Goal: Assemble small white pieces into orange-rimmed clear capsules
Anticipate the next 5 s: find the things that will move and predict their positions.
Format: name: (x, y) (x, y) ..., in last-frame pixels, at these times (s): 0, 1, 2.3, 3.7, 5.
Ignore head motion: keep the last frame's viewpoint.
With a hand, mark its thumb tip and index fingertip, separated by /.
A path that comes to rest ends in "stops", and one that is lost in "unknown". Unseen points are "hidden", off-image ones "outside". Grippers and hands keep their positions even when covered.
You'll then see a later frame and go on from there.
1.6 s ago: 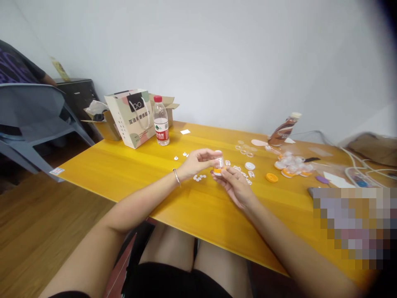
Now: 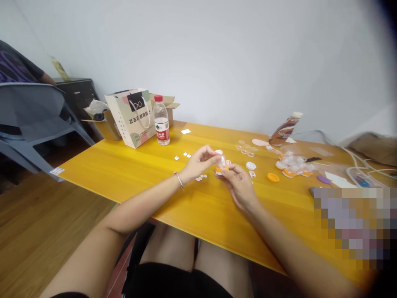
left hand: (221, 159)/(214, 158) (220, 158)/(217, 160) (219, 161)/(215, 159) (223, 163)/(218, 160) (218, 168)/(227, 159)

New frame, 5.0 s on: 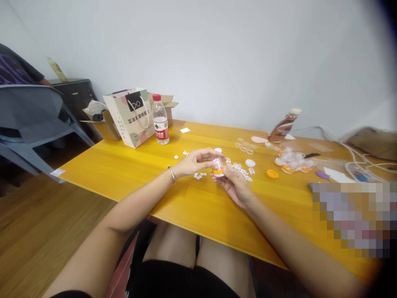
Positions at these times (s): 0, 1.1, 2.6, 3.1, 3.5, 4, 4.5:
orange-rimmed clear capsule: (218, 169) (218, 169) (302, 162) (299, 164) (297, 165) (301, 172) (301, 172)
left hand: (217, 166)/(225, 156) (214, 167)/(218, 161) (210, 166)/(214, 163) (190, 147)/(193, 146) (189, 153)/(191, 151) (217, 176)/(219, 178) (213, 159)/(211, 155)
right hand: (223, 169)/(217, 169) (217, 173)/(216, 169) (295, 159)/(309, 157) unknown

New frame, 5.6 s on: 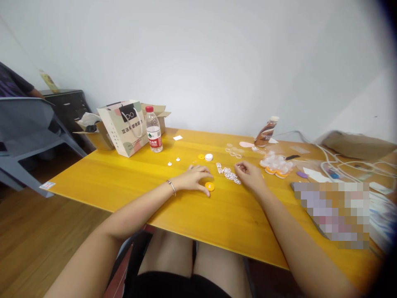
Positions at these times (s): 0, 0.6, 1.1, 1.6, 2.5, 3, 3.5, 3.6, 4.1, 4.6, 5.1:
orange round base: (210, 186) (209, 186) (210, 182) (208, 179) (211, 179) (208, 180) (208, 179) (208, 179) (208, 179) (209, 175) (210, 171)
left hand: (210, 192)/(213, 180) (192, 165)/(193, 166) (193, 165)/(191, 168) (195, 165)/(193, 168) (210, 181)/(209, 181) (206, 180)/(210, 178) (205, 181)/(210, 179) (205, 181)/(210, 179) (204, 182)/(208, 180) (208, 176)/(207, 176) (209, 173)/(208, 173)
right hand: (235, 167)/(236, 168) (209, 188)/(211, 180) (208, 184)/(210, 180) (208, 182)/(206, 177) (209, 182)/(209, 176) (209, 181)/(204, 179) (209, 181)/(206, 180) (208, 181)/(206, 180) (208, 182)/(208, 181) (208, 181)/(208, 180) (209, 174)/(209, 169)

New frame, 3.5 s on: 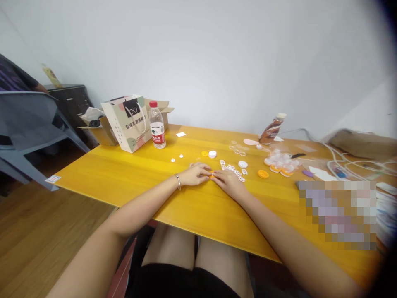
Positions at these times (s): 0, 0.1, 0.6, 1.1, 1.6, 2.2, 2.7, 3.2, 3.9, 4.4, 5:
tiny white piece: (199, 176) (199, 176) (199, 176) (199, 176) (199, 176) (199, 176) (199, 176) (201, 175) (212, 168) (214, 172) (215, 171)
left hand: (209, 178)/(214, 176) (209, 178)/(214, 176) (208, 179)/(212, 177) (213, 173)/(211, 173) (213, 170)/(212, 169) (199, 178)/(199, 176) (197, 179)/(197, 178) (196, 177)/(201, 178) (210, 171)/(212, 169) (214, 172)/(212, 172) (210, 169)/(210, 168)
right hand: (213, 178)/(210, 176) (213, 178)/(210, 176) (213, 178)/(212, 178) (212, 178)/(212, 177) (213, 171)/(213, 166) (216, 172)/(216, 167) (216, 173)/(217, 167) (216, 172)/(217, 167) (217, 170)/(217, 171) stops

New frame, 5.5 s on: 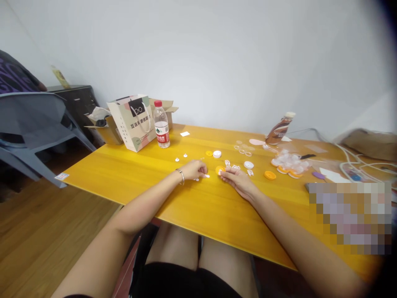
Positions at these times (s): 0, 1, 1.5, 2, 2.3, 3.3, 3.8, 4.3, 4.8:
tiny white piece: (207, 176) (222, 186) stops
left hand: (206, 177)/(206, 175) (216, 182)/(216, 183) (217, 170)/(216, 169) (216, 165)/(213, 165) (214, 169)/(213, 167) (215, 170)/(215, 171) (215, 170)/(214, 170) (217, 171)/(212, 166) (218, 171)/(213, 164)

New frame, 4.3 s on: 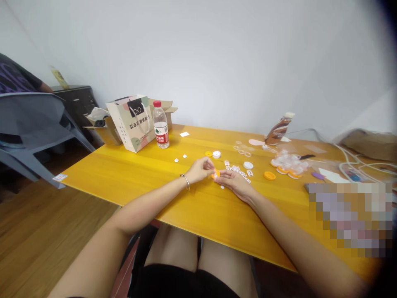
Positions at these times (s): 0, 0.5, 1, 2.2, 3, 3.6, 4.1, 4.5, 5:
orange round base: (216, 174) (217, 174) (247, 156) (227, 166) (222, 171) (219, 172) hidden hidden hidden
white round cap: (248, 165) (248, 165) hidden (217, 158) (220, 169) (217, 169) (212, 180) stops
white slotted plastic piece: (250, 173) (250, 173) (250, 173) (250, 173) (250, 173) (250, 173) (250, 173) (239, 171) (237, 168)
left hand: (217, 172)/(212, 167) (218, 172)/(212, 165) (218, 164)/(217, 165) (214, 159)/(219, 153) (223, 173)/(222, 167) (220, 175)/(220, 168) (215, 186)/(216, 181) (221, 169)/(225, 168) (221, 171)/(225, 171)
right hand: (217, 179)/(217, 175) (218, 180)/(218, 167) (244, 160)/(248, 153) (225, 170)/(228, 163) (220, 175)/(222, 167) (222, 174)/(222, 167) (246, 180)/(252, 178) (235, 176)/(239, 178) (237, 165)/(240, 166)

